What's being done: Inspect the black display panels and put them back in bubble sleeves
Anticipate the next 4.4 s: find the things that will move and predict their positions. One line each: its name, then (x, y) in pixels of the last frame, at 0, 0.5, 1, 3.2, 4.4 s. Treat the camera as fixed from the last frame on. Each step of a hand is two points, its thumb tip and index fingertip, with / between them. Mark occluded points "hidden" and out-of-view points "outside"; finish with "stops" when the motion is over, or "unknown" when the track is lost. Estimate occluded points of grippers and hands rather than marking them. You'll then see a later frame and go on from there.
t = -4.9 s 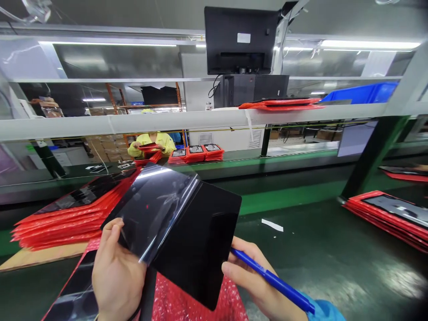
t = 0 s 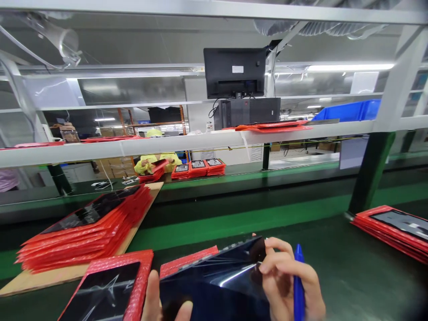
black display panel with clear film: (215, 290) (211, 289) (199, 295) (203, 290) (187, 311)
blue pen: (299, 285) (282, 262) (281, 257) hidden (239, 299)
right hand: (267, 267)/(276, 270) (254, 241)/(261, 238) (247, 237)/(254, 235) unknown

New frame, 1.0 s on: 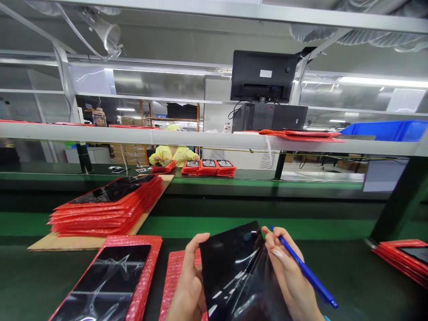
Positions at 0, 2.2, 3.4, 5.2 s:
black display panel with clear film: (242, 281) (239, 278) (204, 299) hidden
blue pen: (304, 267) hidden (247, 301) (265, 280)
left hand: (203, 254)/(203, 235) (203, 240)/(200, 223) (175, 264)/(171, 251) unknown

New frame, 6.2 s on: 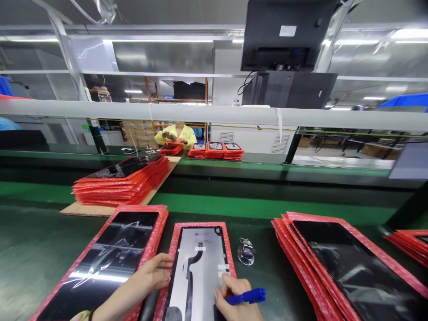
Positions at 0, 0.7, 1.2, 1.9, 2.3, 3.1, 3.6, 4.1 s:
black display panel with clear film: (199, 276) (205, 276) (203, 252) (207, 225) (204, 228) (207, 232) stops
blue pen: (245, 297) (251, 281) (296, 270) (294, 245) (284, 261) (288, 269) (289, 271) (290, 244)
left hand: (173, 270)/(174, 260) (196, 265)/(199, 255) (189, 231)/(189, 214) (190, 204)/(185, 189) (189, 208)/(181, 191) (190, 213)/(181, 193) (193, 215)/(184, 195) (194, 209)/(193, 195)
right hand: (217, 292)/(229, 301) (220, 273)/(229, 286) (260, 229)/(247, 231) (249, 227)/(240, 226) (241, 248)/(229, 222) (240, 240)/(236, 246) (244, 229)/(239, 246) (249, 221)/(242, 228)

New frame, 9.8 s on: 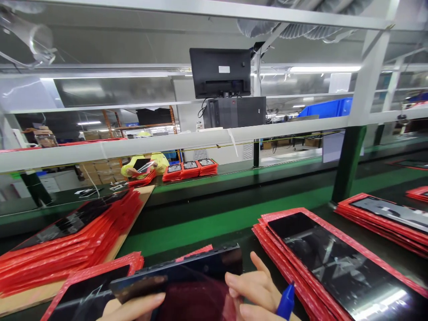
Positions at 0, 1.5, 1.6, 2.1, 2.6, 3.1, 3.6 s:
blue pen: hidden (257, 252) (258, 251) (260, 246) (262, 239) stops

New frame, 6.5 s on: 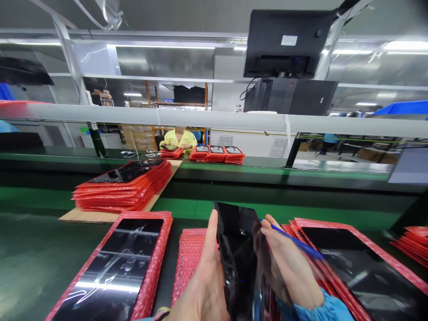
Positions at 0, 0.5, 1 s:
black display panel with clear film: (244, 266) (254, 259) (253, 260)
blue pen: (296, 242) (324, 255) (326, 259)
left hand: outside/(220, 213) (221, 285)/(237, 232) (224, 309)/(225, 242)
right hand: (260, 226)/(266, 216) (281, 225)/(290, 216) (280, 227)/(289, 219)

